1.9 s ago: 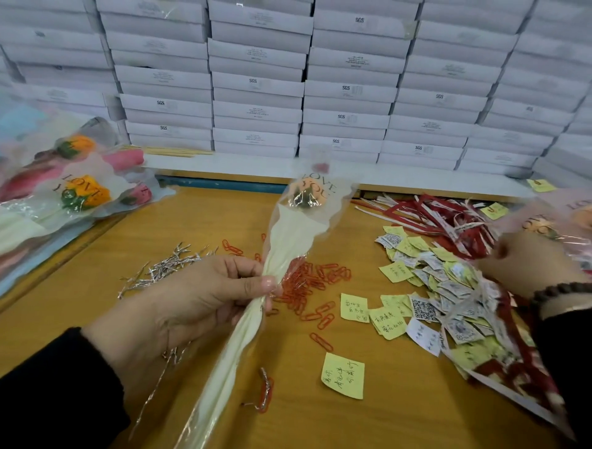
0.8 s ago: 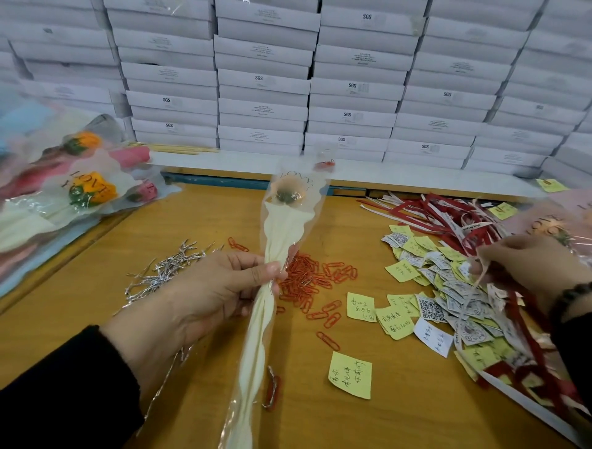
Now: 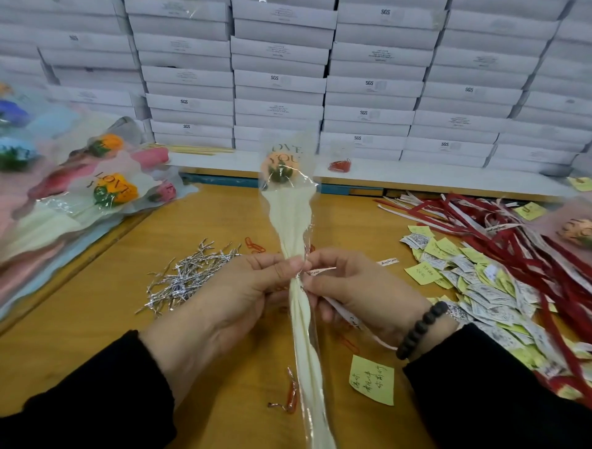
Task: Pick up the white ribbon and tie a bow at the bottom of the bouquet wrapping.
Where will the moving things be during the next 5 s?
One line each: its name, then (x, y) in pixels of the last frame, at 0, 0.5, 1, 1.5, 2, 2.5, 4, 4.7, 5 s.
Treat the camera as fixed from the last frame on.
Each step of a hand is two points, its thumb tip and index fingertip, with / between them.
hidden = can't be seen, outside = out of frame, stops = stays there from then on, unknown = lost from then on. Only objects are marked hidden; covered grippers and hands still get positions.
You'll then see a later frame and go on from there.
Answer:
wrapped peach rose bouquet: (296, 268) (306, 270) (308, 274) (305, 276) (324, 268) (322, 276) (293, 316) stops
white printed ribbon: (333, 301) (324, 274) (335, 292) (316, 290) (316, 268) (310, 271) (297, 328) (302, 330) (303, 329)
left hand: (306, 265)/(316, 274) (312, 270)/(321, 279) (317, 271)/(315, 283) (313, 272)/(311, 281) (299, 245)/(313, 301) (290, 247)/(292, 250) (297, 259)/(292, 274) (293, 262)/(287, 277) (294, 265)/(288, 279)
right hand: (294, 277)/(291, 278) (315, 283)/(319, 288) (304, 286)/(305, 282) (290, 301)/(290, 272) (312, 284)/(318, 263) (307, 284)/(323, 278) (306, 314)/(308, 316) (374, 279)/(380, 271) (376, 308)/(365, 307)

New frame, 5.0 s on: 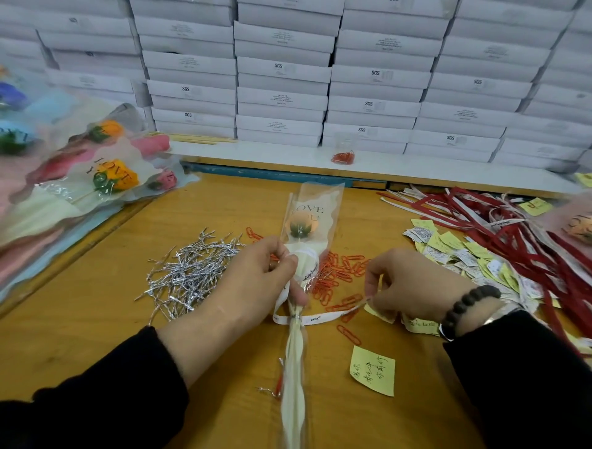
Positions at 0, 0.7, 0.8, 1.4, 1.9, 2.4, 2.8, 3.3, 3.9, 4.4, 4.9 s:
white printed ribbon: (303, 319) (299, 313) (299, 308) (300, 286) (298, 287) (295, 281) (300, 277) (300, 288) (298, 289) (302, 283) (308, 283)
left hand: (295, 255)/(290, 269) (298, 271)/(302, 262) (302, 272)/(306, 264) (313, 263)/(319, 267) (305, 256)/(309, 257) (297, 252)/(304, 252) (299, 258)/(302, 256) (302, 261)/(307, 256) (299, 265)/(302, 265) (290, 264)/(294, 266) (290, 267)/(292, 267)
right hand: (377, 300)/(366, 299) (335, 241)/(320, 234) (331, 243)/(306, 229) (311, 243)/(300, 226) (306, 280)/(301, 237) (308, 263)/(292, 256) (308, 282)/(318, 276) (285, 279)/(295, 272) (296, 277)/(301, 281) (319, 270)/(308, 274) (334, 268)/(344, 270)

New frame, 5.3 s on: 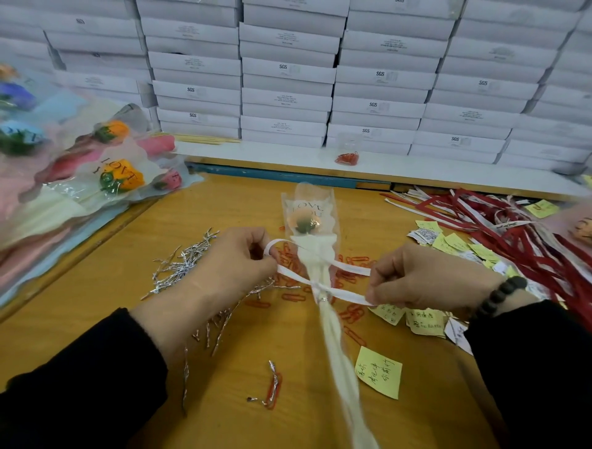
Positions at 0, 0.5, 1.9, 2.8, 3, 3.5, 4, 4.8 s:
wrapped peach rose bouquet: (321, 287) (326, 288) (329, 271) (325, 268) (307, 282) (301, 291) stops
white printed ribbon: (319, 288) (329, 295) (328, 269) (322, 271) (304, 285) (300, 294) (307, 294) (307, 280)
left hand: (273, 260)/(274, 265) (263, 260)/(270, 226) (301, 261)/(304, 258) (283, 261)/(278, 270) (277, 249)/(278, 257) (307, 253)/(304, 285) (312, 255)/(297, 301) (308, 281)/(302, 298)
right hand: (357, 300)/(368, 308) (362, 303)/(359, 293) (344, 275)/(346, 278) (324, 260)/(333, 268) (292, 298)/(311, 288) (284, 314)/(301, 303) (323, 272)/(339, 298) (312, 284)/(290, 264)

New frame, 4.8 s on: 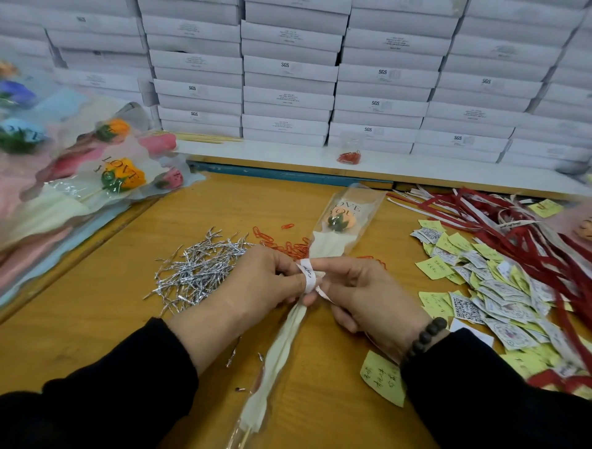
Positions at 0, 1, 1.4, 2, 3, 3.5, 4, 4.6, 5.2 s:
wrapped peach rose bouquet: (309, 289) (320, 288) (324, 283) (325, 278) (331, 284) (332, 285) (321, 265) (260, 306) (269, 357)
white printed ribbon: (310, 280) (314, 283) (317, 278) (324, 281) (329, 290) (329, 292) (311, 265) (251, 319) (244, 393)
left hand: (312, 280)/(306, 298) (314, 288)/(306, 306) (307, 276)/(310, 293) (291, 269)/(286, 286) (280, 270)/(266, 281) (297, 255)/(273, 281) (285, 225)/(279, 248) (285, 253)/(271, 216) (318, 284)/(313, 247)
right hand: (315, 284)/(293, 263) (314, 280)/(304, 280) (317, 270)/(323, 274) (348, 269)/(350, 275) (369, 298)/(374, 300) (323, 272)/(357, 289) (309, 268)/(327, 289) (225, 333)/(258, 359) (332, 257)/(337, 260)

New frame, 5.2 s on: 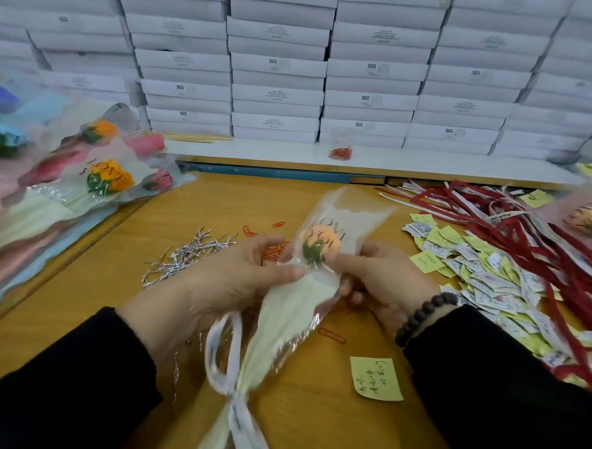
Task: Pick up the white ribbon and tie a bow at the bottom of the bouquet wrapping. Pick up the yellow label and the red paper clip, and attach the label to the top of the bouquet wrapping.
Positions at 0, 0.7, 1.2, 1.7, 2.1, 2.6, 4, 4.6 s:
wrapped peach rose bouquet: (259, 356) (239, 398) (245, 401) (225, 381) (243, 371) (204, 342) (203, 417) (201, 419)
white printed ribbon: (234, 393) (160, 431) (157, 431) (142, 419) (183, 423) (139, 394) hidden hidden
yellow handwritten label: (382, 305) (382, 305) (382, 305) (382, 305) (382, 305) (382, 305) (382, 305) (379, 284)
left hand: (305, 282)/(302, 244) (294, 263)/(300, 278) (291, 266)/(302, 261) (273, 246)/(291, 230) (292, 220)/(305, 205) (285, 244)/(280, 268) (280, 238)/(273, 242) (286, 237)/(280, 240)
right hand: (321, 254)/(326, 257) (300, 288)/(309, 282) (320, 263)/(334, 263) (308, 248)/(317, 255) (334, 223)/(341, 219) (331, 236)/(337, 234) (368, 286)/(369, 278) (373, 285)/(383, 276)

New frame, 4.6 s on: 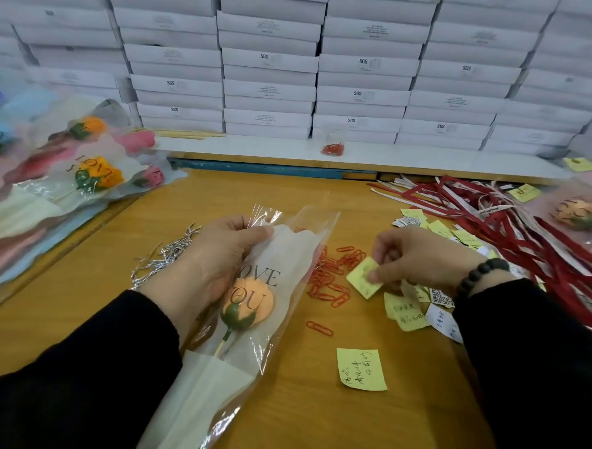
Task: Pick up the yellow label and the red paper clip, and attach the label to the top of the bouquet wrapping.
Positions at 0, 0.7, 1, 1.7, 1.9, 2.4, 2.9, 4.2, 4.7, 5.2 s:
wrapped peach rose bouquet: (190, 412) (202, 405) (206, 402) stops
yellow handwritten label: (366, 277) (286, 217) (297, 232) (295, 221) (289, 222) (287, 229) (283, 234) stops
red paper clip: hidden hidden hidden hidden hidden hidden hidden (345, 250) (345, 247) (309, 214)
left hand: (275, 232)/(269, 235) (289, 240)/(286, 234) (279, 224)/(289, 233) (285, 212)/(288, 236) (289, 230)/(284, 241) (290, 236)/(295, 236) (285, 222)/(286, 238) (282, 226)/(284, 237) stops
right hand: (362, 279)/(371, 270) (288, 214)/(280, 209) (294, 222)/(285, 219) (283, 213)/(274, 196) (279, 217)/(282, 190) (291, 214)/(289, 215) (289, 219)/(291, 226) (336, 242)/(340, 245) (338, 244)/(339, 244) (309, 203)/(312, 199)

